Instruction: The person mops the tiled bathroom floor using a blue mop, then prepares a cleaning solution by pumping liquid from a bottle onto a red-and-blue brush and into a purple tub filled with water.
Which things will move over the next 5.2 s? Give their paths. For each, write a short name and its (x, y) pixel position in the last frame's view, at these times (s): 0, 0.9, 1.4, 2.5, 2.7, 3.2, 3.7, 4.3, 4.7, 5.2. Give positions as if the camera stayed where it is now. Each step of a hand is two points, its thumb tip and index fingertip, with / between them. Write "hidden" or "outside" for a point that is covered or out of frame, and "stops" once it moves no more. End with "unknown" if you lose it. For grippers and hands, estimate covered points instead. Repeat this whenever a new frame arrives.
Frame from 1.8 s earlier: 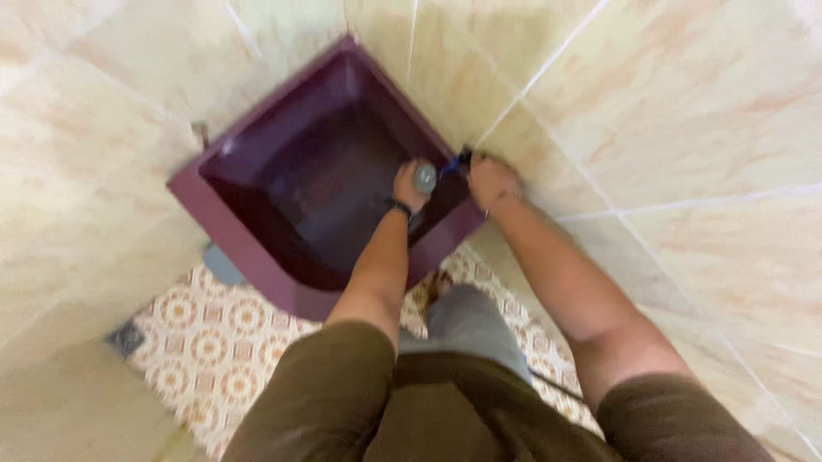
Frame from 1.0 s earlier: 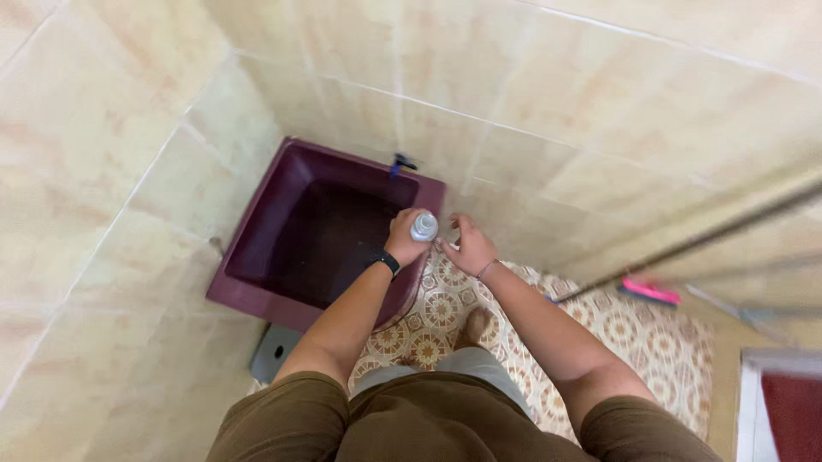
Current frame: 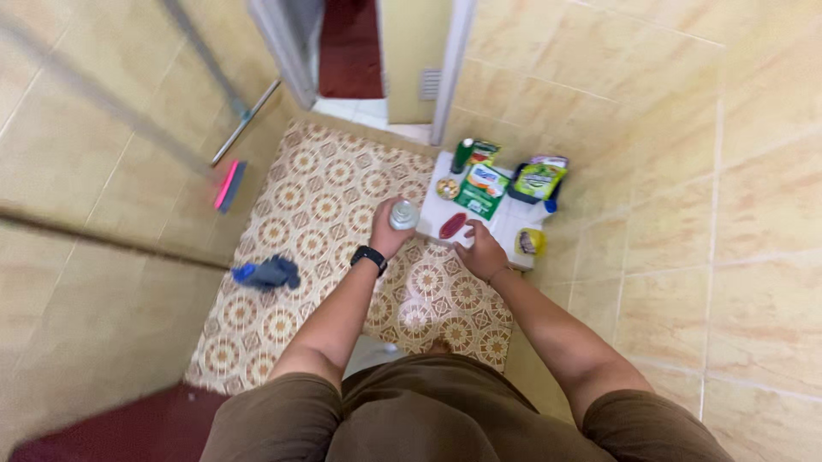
clear plastic bottle: (403, 216) (504, 194) stops
white pump dispenser head: hidden (515, 208) (515, 208) (507, 215) (506, 214) (536, 184) (531, 179) (524, 179) stops
left hand: (413, 228)/(401, 200) (501, 210)/(511, 184) (513, 206)/(518, 185) (507, 205)/(512, 186) (506, 207)/(512, 189) (507, 197)/(511, 178) (507, 197)/(511, 178) (509, 197)/(515, 180) stops
right hand: (452, 243)/(465, 218) (516, 204)/(526, 199) (536, 204)/(542, 201) (497, 236)/(505, 225) (505, 227)/(510, 220) (537, 189)/(546, 185) (534, 184)/(541, 175) (522, 185)/(528, 176) (522, 177)/(528, 173) (511, 193)/(517, 179)

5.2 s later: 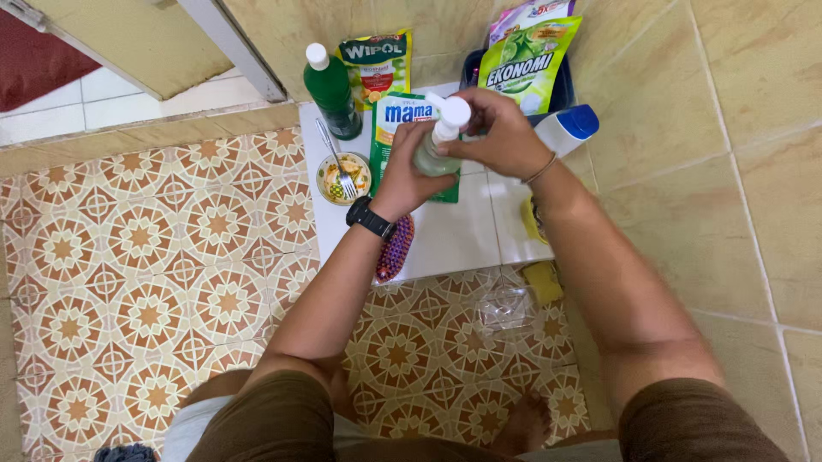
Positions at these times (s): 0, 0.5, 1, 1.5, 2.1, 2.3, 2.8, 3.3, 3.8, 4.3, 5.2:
clear plastic bottle: (435, 153) (439, 148) (438, 148) (438, 148) (442, 167) (444, 174) (450, 210) (467, 202) (474, 176) (472, 177) (466, 233)
white pump dispenser head: (450, 115) (459, 111) (457, 108) (464, 115) (457, 128) (452, 115) (483, 167) (509, 158) (519, 134) (486, 137) (478, 195)
orange and purple scrub brush: (394, 248) (394, 248) (394, 248) (394, 248) (394, 248) (394, 248) (394, 248) (394, 248) (394, 248) (394, 248) (410, 194)
left hand: (453, 179)/(436, 121) (457, 172)/(441, 115) (455, 172)/(442, 117) (455, 174)/(443, 118) (452, 194)/(447, 130) (455, 192)/(448, 126) (436, 233)/(467, 147) (450, 229)/(476, 148) (410, 127)/(420, 115) (434, 216)/(404, 190) (412, 174)/(413, 170)
right hand: (442, 159)/(437, 115) (450, 144)/(456, 107) (452, 143)/(463, 80) (446, 147)/(455, 92) (448, 157)/(442, 103) (441, 152)/(447, 101) (458, 204)/(467, 121) (467, 195)/(539, 140) (474, 162)/(525, 128) (473, 157)/(508, 124) (460, 213)/(485, 183)

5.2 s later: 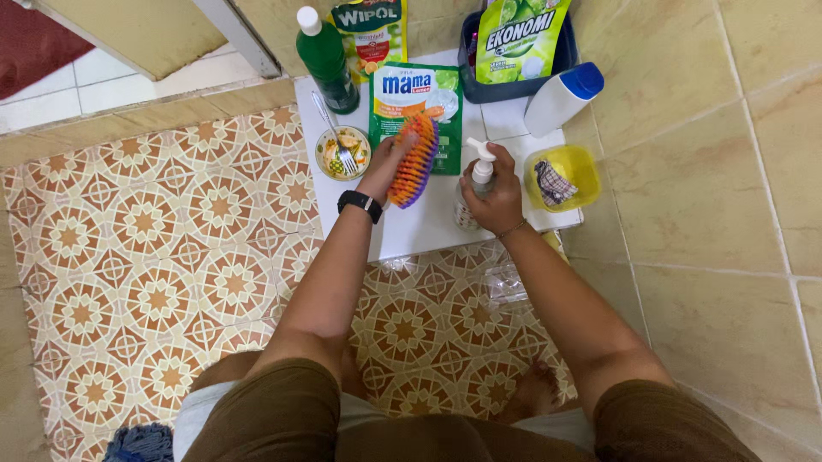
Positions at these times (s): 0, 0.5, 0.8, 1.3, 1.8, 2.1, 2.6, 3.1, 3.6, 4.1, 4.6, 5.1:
clear plastic bottle: (471, 200) (462, 200) (456, 198) (462, 201) (464, 193) (464, 194) (472, 195) (484, 199) (497, 165) (503, 162) stops
white pump dispenser head: (483, 159) (459, 167) (452, 168) (457, 168) (462, 162) (462, 158) (467, 165) (487, 169) (520, 143) stops
orange and purple scrub brush: (412, 160) (397, 137) (404, 139) (401, 139) (412, 148) (416, 151) (426, 150) (441, 165) (420, 169) (457, 182) (427, 186) (421, 194)
left hand: (414, 143)/(415, 140) (374, 117)/(396, 109) (366, 117)/(402, 110) (364, 116)/(401, 109) (378, 121)/(412, 118) (385, 125)/(418, 122) (393, 127)/(424, 124) (411, 134)/(436, 129) (383, 139)/(420, 136) (439, 151)/(452, 150) (403, 174)/(403, 171) (403, 176)/(402, 173)
right hand: (465, 180)/(490, 147) (447, 184)/(463, 154) (442, 185)/(455, 158) (450, 182)/(459, 159) (452, 171)/(464, 148) (452, 169)/(466, 147) (458, 174)/(468, 152) (475, 177)/(490, 155) (506, 141)/(523, 127) (460, 186)/(462, 177) (423, 217)/(405, 199) (421, 215)/(417, 199)

